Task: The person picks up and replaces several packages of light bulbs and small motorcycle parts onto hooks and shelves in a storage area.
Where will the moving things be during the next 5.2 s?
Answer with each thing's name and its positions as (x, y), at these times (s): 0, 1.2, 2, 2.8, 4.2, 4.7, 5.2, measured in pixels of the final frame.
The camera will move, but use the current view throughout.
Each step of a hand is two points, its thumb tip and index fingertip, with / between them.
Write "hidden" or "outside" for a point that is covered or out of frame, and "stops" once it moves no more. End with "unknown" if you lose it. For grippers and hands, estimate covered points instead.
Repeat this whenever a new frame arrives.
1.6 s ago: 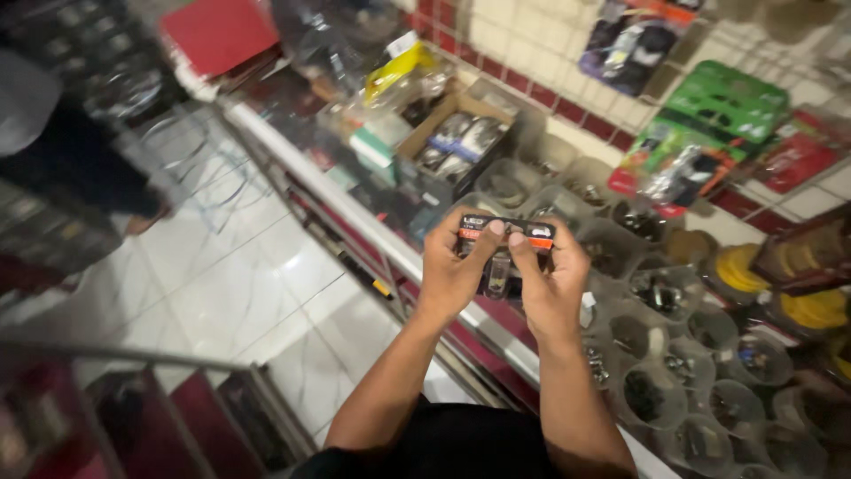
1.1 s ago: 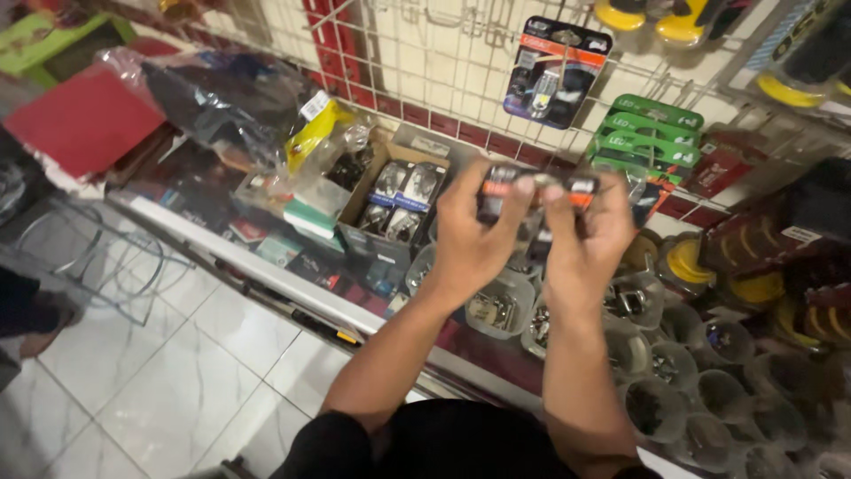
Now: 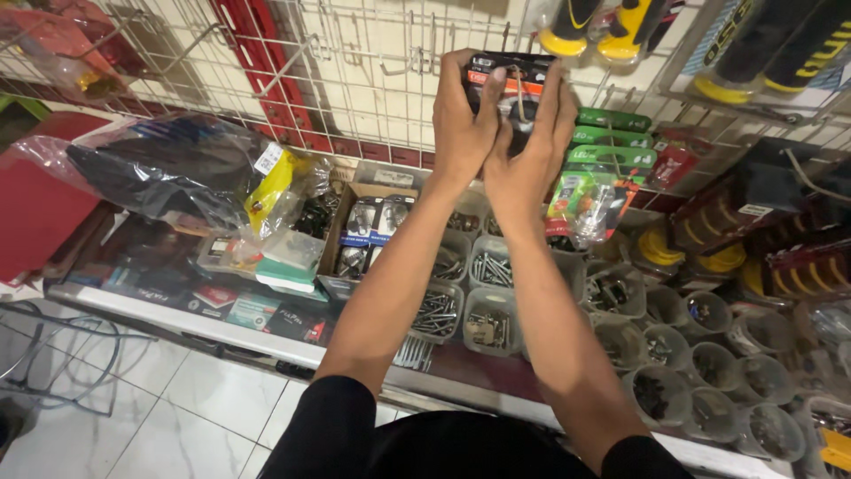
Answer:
left hand: (500, 71)/(479, 56) (482, 86)/(465, 61) (475, 126)/(450, 86) outside unknown
right hand: (509, 124)/(559, 63) (504, 123)/(559, 60) (494, 177)/(554, 123) outside/(334, 458) unknown

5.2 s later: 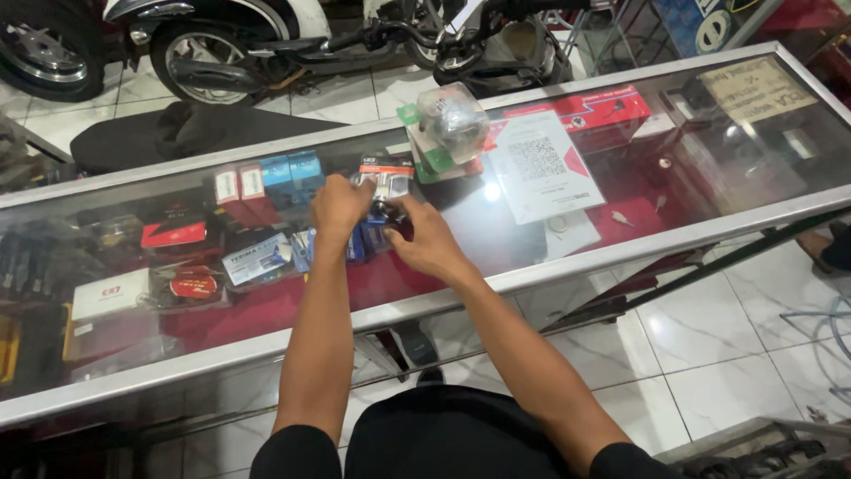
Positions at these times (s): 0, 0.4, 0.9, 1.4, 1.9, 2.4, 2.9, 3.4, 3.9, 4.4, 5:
black and orange Osram LED bulb pack: (384, 185) (391, 181) (392, 186) (455, 242) (601, 291) outside outside outside outside hidden hidden
left hand: (373, 181)/(358, 195) (399, 190)/(348, 172) (402, 207)/(350, 184) (473, 248)/(442, 234) (577, 292)/(579, 274) (802, 458)/(809, 445) outside outside outside unknown
right hand: (390, 235)/(391, 207) (403, 231)/(405, 190) (420, 236)/(426, 192) (484, 252)/(484, 229) (632, 303)/(634, 282) outside outside outside outside unknown

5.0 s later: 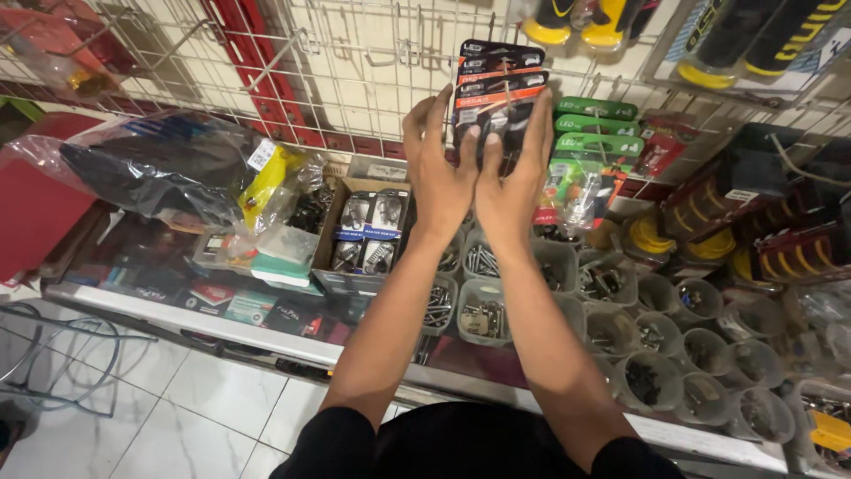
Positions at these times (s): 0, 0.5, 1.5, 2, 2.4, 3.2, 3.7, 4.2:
left hand: (470, 133)/(446, 89) (464, 112)/(451, 66) (465, 106)/(450, 67) (467, 108)/(449, 72) (466, 120)/(443, 82) (447, 167)/(438, 126) (457, 166)/(446, 117) (459, 173)/(448, 119)
right hand: (493, 139)/(547, 90) (487, 119)/(556, 73) (492, 117)/(558, 75) (492, 137)/(559, 97) (483, 158)/(545, 117) (465, 192)/(530, 142) (476, 192)/(539, 142) (482, 196)/(541, 149)

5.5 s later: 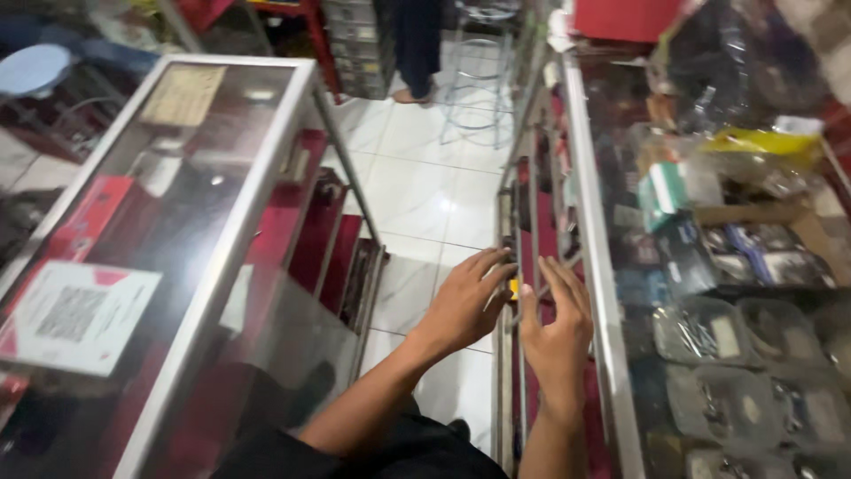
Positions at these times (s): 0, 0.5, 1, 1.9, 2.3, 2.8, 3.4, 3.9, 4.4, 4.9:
silver part in green-white-red blister pack: hidden outside outside outside outside outside (224, 356) (435, 275) (633, 221) (759, 191)
left hand: (508, 297)/(515, 266) (364, 333)/(355, 303) (165, 407)/(121, 394) (18, 402)/outside (76, 437)/outside (105, 417)/outside (284, 362)/(238, 322) (441, 302)/(404, 241) (579, 251)/(552, 196) (678, 239)/(682, 183)
right hand: (527, 288)/(542, 259) (369, 323)/(370, 292) (245, 386)/(234, 356) (8, 397)/(12, 362) (70, 417)/(53, 368) (107, 412)/(76, 347) (290, 374)/(314, 289) (451, 299)/(480, 237) (593, 249)/(626, 209) (690, 242)/(754, 222)

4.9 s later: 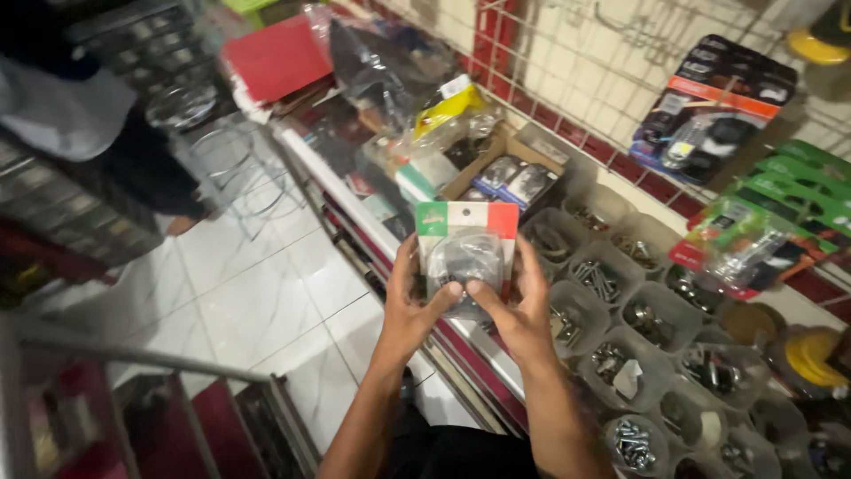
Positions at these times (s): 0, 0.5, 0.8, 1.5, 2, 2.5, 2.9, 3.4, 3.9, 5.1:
silver part in green-white-red blister pack: (465, 258) (493, 144) (506, 69) (525, 39) (532, 35) (554, 47) (577, 28) (588, 31) (584, 31) (597, 94)
left hand: (462, 285)/(430, 227) (492, 188)/(479, 121) (502, 128)/(499, 36) outside outside (590, 8)/outside outside (594, 22)/outside (590, 31)/(609, 1) (368, 341)/(345, 303)
right hand: (471, 283)/(499, 225) (502, 185)/(585, 132) (515, 122)/(630, 63) (530, 69)/(648, 18) (537, 65)/(653, 17) (555, 73)/(648, 37) (545, 87)/(614, 38) (551, 99)/(592, 38) (552, 104)/(586, 39) (380, 329)/(370, 280)

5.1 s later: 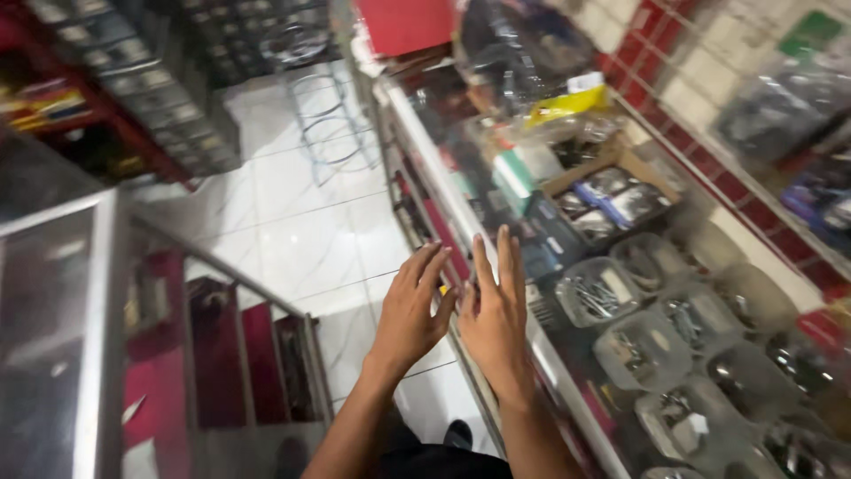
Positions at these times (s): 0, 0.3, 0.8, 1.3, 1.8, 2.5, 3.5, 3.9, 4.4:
left hand: (455, 292)/(446, 250) (363, 339)/(340, 305) outside/(156, 466) outside outside outside outside outside outside
right hand: (469, 284)/(477, 235) (376, 325)/(368, 278) (253, 461)/(211, 426) outside outside outside outside outside outside/(266, 406)

